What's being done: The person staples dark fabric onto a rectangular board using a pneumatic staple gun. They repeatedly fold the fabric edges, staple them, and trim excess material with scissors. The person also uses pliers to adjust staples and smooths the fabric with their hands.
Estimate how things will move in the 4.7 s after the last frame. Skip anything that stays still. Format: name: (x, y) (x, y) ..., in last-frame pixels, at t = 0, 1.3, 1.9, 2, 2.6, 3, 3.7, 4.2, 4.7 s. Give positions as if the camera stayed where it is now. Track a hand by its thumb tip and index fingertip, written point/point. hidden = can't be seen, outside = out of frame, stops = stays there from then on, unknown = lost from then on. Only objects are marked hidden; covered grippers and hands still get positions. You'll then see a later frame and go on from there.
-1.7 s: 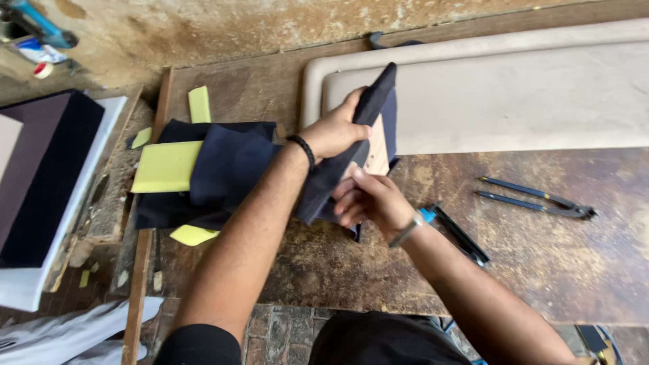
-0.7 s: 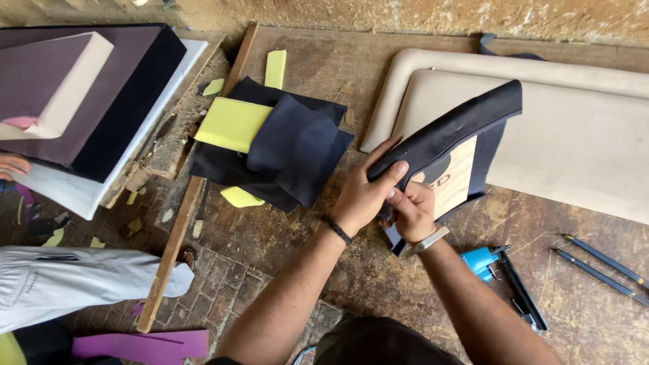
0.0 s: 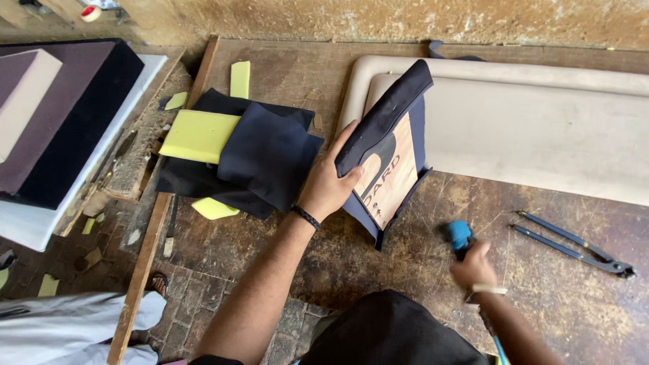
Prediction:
board covered in dark fabric: (388, 162) (380, 172) (380, 227) (379, 221) (391, 226) (391, 226) (391, 226) (355, 203) (349, 191)
blue pneumatic staple gun: (463, 246) (446, 181) (496, 259) (489, 255) hidden hidden hidden hidden (459, 248)
large brass-handled scissors: hidden hidden hidden hidden (126, 147) (126, 147) (135, 160) (144, 151) (305, 187)
left hand: (359, 170)/(353, 120) (350, 181)/(342, 138) (314, 269)/(307, 264) (311, 259)/(306, 253) (170, 174)/(166, 171) (146, 185)/(125, 173) (151, 186)/(130, 187) (166, 198)/(176, 189) (329, 213)/(334, 227)
right hand: (455, 261)/(464, 238) (434, 207)/(441, 187) (480, 279)/(492, 252) (473, 274)/(487, 253) (335, 246)/(342, 224) (342, 272)/(351, 239) (353, 268)/(361, 240) (317, 234)/(323, 217) (340, 239)/(327, 240)

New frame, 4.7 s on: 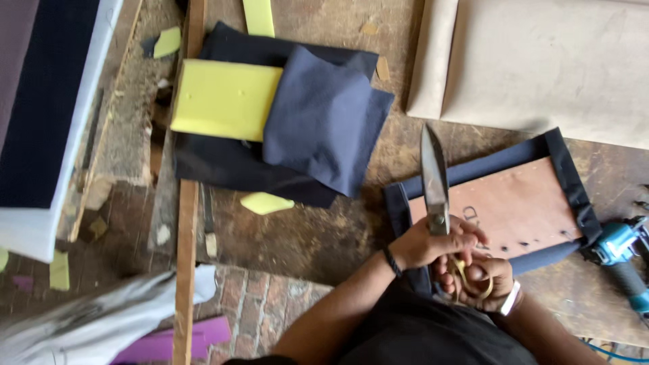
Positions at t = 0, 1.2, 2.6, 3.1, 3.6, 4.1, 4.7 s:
board covered in dark fabric: (494, 208) (490, 222) (498, 235) (474, 226) (424, 247) (426, 251) (434, 247)
large brass-handled scissors: (440, 215) (454, 217) (423, 237) (476, 258) (493, 282) (547, 284) (575, 266)
small dark fabric scrap: hidden hidden (357, 198) (357, 180) stops
left hand: (468, 244)/(470, 257) (398, 201)/(401, 193) (370, 214)/(351, 196) (391, 228)/(372, 214) (402, 229)/(397, 218) (511, 192)/(491, 198) (510, 195)/(490, 200)
right hand: (474, 268)/(444, 261) (475, 230)/(487, 220) (426, 250)/(431, 271) (479, 277)/(483, 298) (492, 306)/(478, 323) (491, 299)/(474, 312) (500, 276)/(482, 292)

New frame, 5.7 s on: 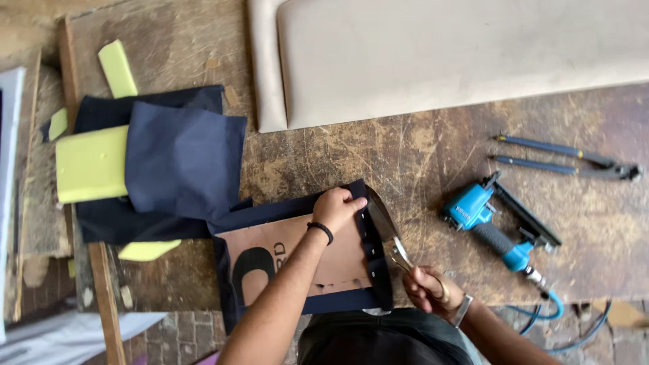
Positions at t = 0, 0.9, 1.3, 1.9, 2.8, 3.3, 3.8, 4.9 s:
board covered in dark fabric: (299, 255) (294, 257) (297, 275) (302, 283) (301, 288) (292, 280) (291, 278) (358, 305)
large brass-handled scissors: (396, 248) (421, 310) outside outside outside outside (383, 359) (320, 285)
left hand: (364, 203)/(348, 209) (362, 321)/(361, 315) (386, 321)/(383, 325) (387, 328)/(387, 331) (353, 364)/outside outside (239, 258)/(207, 245) (291, 237)/(298, 239)
right hand: (415, 266)/(416, 288) (431, 349)/(432, 360) outside outside outside outside outside (327, 302)/(339, 320)

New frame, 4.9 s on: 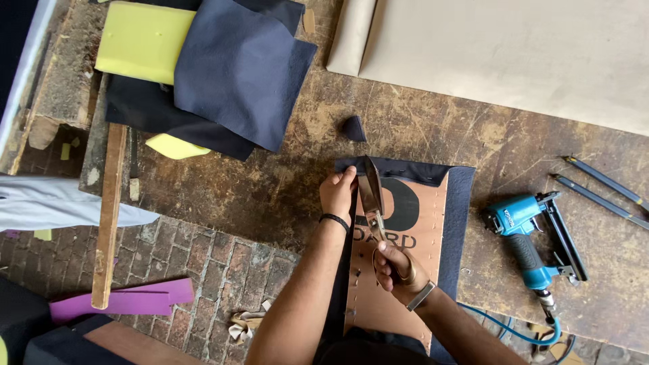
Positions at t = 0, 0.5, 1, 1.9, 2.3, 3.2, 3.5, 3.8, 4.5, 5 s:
board covered in dark fabric: (399, 259) (394, 262) (396, 257) (398, 248) (425, 209) (434, 199) (428, 200) (425, 198) (427, 209) (441, 214)
large brass-handled scissors: (376, 223) (420, 238) (407, 170) (471, 163) (584, 121) outside stops
blue-handled pliers: (606, 193) (606, 193) (606, 193) (606, 193) (606, 193) (606, 193) (579, 195) (614, 214) (429, 338) (475, 359)
left hand: (350, 169)/(354, 174) (354, 173)/(339, 150) (352, 157)/(359, 152) (342, 168)/(323, 143) (389, 193)/(375, 170) (337, 227)/(330, 216) (346, 227)/(343, 219) (349, 220)/(347, 215) (361, 222)/(357, 220) (382, 285)/(411, 248)
right hand: (381, 241)/(385, 263) (417, 274)/(432, 268) (417, 190)/(441, 182) (459, 183)/(479, 193) (555, 149)/(568, 157) (569, 217)/(610, 175) (572, 223)/(587, 189) (612, 225)/outside (424, 354)/(484, 335) outside

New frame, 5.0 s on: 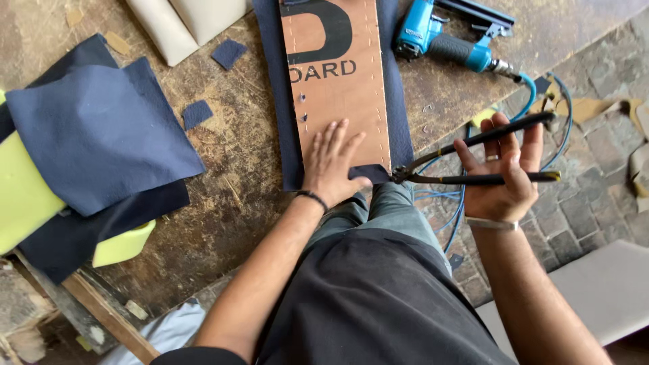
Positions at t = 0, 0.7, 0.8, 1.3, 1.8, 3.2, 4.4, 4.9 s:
board covered in dark fabric: (338, 86) (338, 86) (338, 86) (338, 86) (338, 86) (359, 72) (353, 27) (367, 51)
blue-handled pliers: (472, 160) (468, 159) (478, 160) (452, 156) (397, 108) outside stops
left hand: (365, 184)/(357, 134) (360, 187)/(363, 127) (359, 186)/(364, 127) (354, 175)/(368, 128) (359, 179)/(361, 127) (297, 82)/(293, 91) outside outside
right hand: (512, 158)/(538, 119) (494, 134)/(500, 135) (530, 129)/(519, 135) (465, 153)/(455, 145) (407, 32)/(408, 42) (373, 4)/outside outside outside

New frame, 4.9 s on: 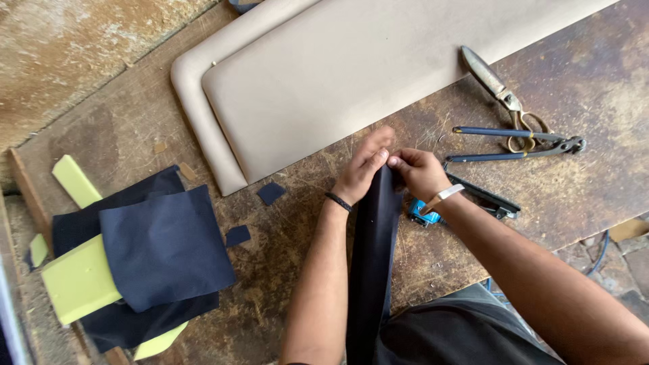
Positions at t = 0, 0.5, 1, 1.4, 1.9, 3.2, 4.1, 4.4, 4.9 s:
board covered in dark fabric: (375, 253) (377, 247) (385, 249) (396, 251) (405, 257) (382, 277) (386, 265) (350, 261) (339, 265)
blue pneumatic staple gun: (446, 208) (464, 205) (458, 182) (448, 178) (464, 183) (568, 346) (452, 241) stops
left hand: (382, 152)/(387, 129) (375, 163)/(373, 154) (379, 167)/(364, 160) (391, 171)/(382, 157) (413, 206)/(386, 165) (365, 266)/(344, 236) (382, 328)/(354, 296) (333, 303)/(315, 279) (317, 295)/(302, 267)
right hand: (389, 160)/(384, 165) (420, 204)/(429, 193) (450, 206)/(448, 188) (445, 199)/(438, 186) (457, 207)/(457, 195) outside/(583, 342) (387, 320)/(355, 328) (330, 302)/(310, 305) (323, 292)/(304, 294)

